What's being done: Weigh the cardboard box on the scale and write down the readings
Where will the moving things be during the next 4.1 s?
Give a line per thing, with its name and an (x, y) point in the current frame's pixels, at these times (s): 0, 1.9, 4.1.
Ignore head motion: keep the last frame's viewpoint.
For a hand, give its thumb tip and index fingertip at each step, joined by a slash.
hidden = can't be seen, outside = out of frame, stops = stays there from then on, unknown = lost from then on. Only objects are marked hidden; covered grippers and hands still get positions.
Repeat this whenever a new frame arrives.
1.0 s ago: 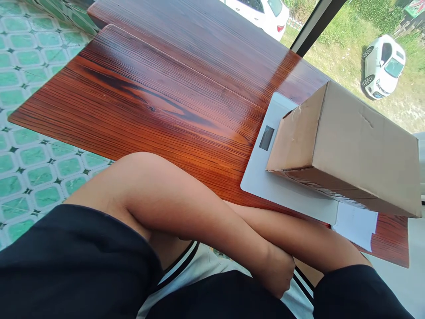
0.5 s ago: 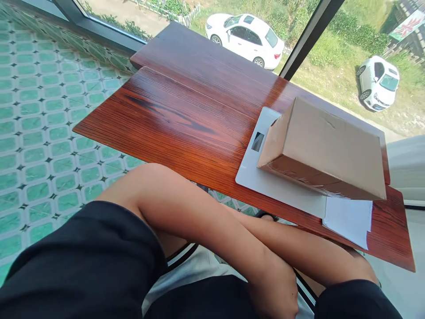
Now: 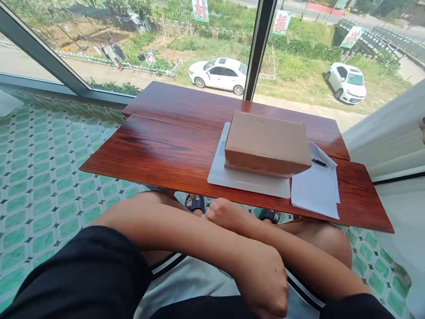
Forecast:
brown cardboard box: (267, 146) (266, 145) (256, 136)
left hand: (275, 314)/(265, 297) (234, 137)/(225, 123) (218, 132)/(214, 114)
right hand: (211, 215)/(216, 219) (312, 152)/(307, 142) (302, 146)/(295, 132)

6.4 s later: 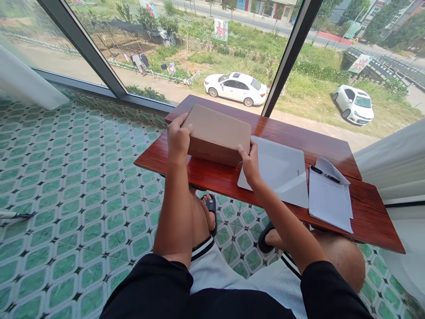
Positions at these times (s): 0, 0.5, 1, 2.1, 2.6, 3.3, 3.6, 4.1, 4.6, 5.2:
black pen: (325, 175) (325, 175) (325, 175) (325, 175) (325, 175) (325, 175) (325, 174) (327, 171) (365, 195) (382, 194)
right hand: (240, 146)/(247, 138) (235, 145)/(243, 136) (233, 145)/(241, 135) (279, 168)/(271, 173) (299, 167)/(298, 178) (334, 179)/(334, 175) (331, 179)/(330, 175) (334, 177)/(333, 177) (355, 182)/(354, 181) (347, 180)/(351, 189)

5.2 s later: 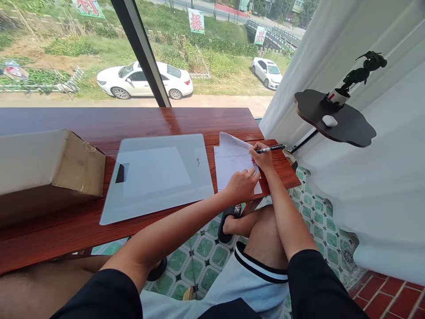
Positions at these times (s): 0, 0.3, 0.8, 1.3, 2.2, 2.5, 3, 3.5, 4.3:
black pen: (269, 149) (266, 146) (264, 147) (266, 146) (264, 145) (264, 145) (264, 145) (261, 150) (231, 146)
left hand: (251, 184)/(254, 181) (251, 185)/(254, 180) (251, 185)/(254, 180) (251, 185)/(254, 180) (251, 184)/(254, 181) (250, 184)/(254, 181) (251, 185)/(253, 181) (251, 185)/(254, 181) (259, 192)/(250, 183)
right hand: (249, 147)/(256, 153) (249, 147)/(253, 153) (249, 147)/(253, 154) (250, 147)/(254, 154) (251, 147)/(253, 154) (251, 148)/(253, 154) (250, 147)/(252, 154) (251, 143)/(253, 146) (242, 150)/(242, 146)

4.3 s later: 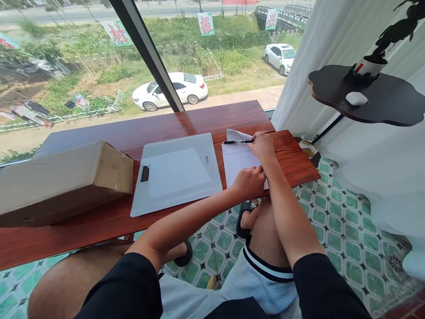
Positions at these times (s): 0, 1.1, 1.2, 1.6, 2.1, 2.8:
brown cardboard box: (66, 184) (66, 184) (66, 184) (66, 184) (66, 184) outside
black pen: (239, 142) (223, 144) stops
left hand: (270, 187)/(261, 179) (99, 178)/(98, 156) (71, 184)/(65, 162) outside outside (3, 200)/outside
right hand: (251, 145)/(251, 140) (233, 134)/(236, 139) (231, 136)/(233, 140) (228, 142)/(232, 143) (211, 144)/(212, 139) (82, 181)/(123, 156)

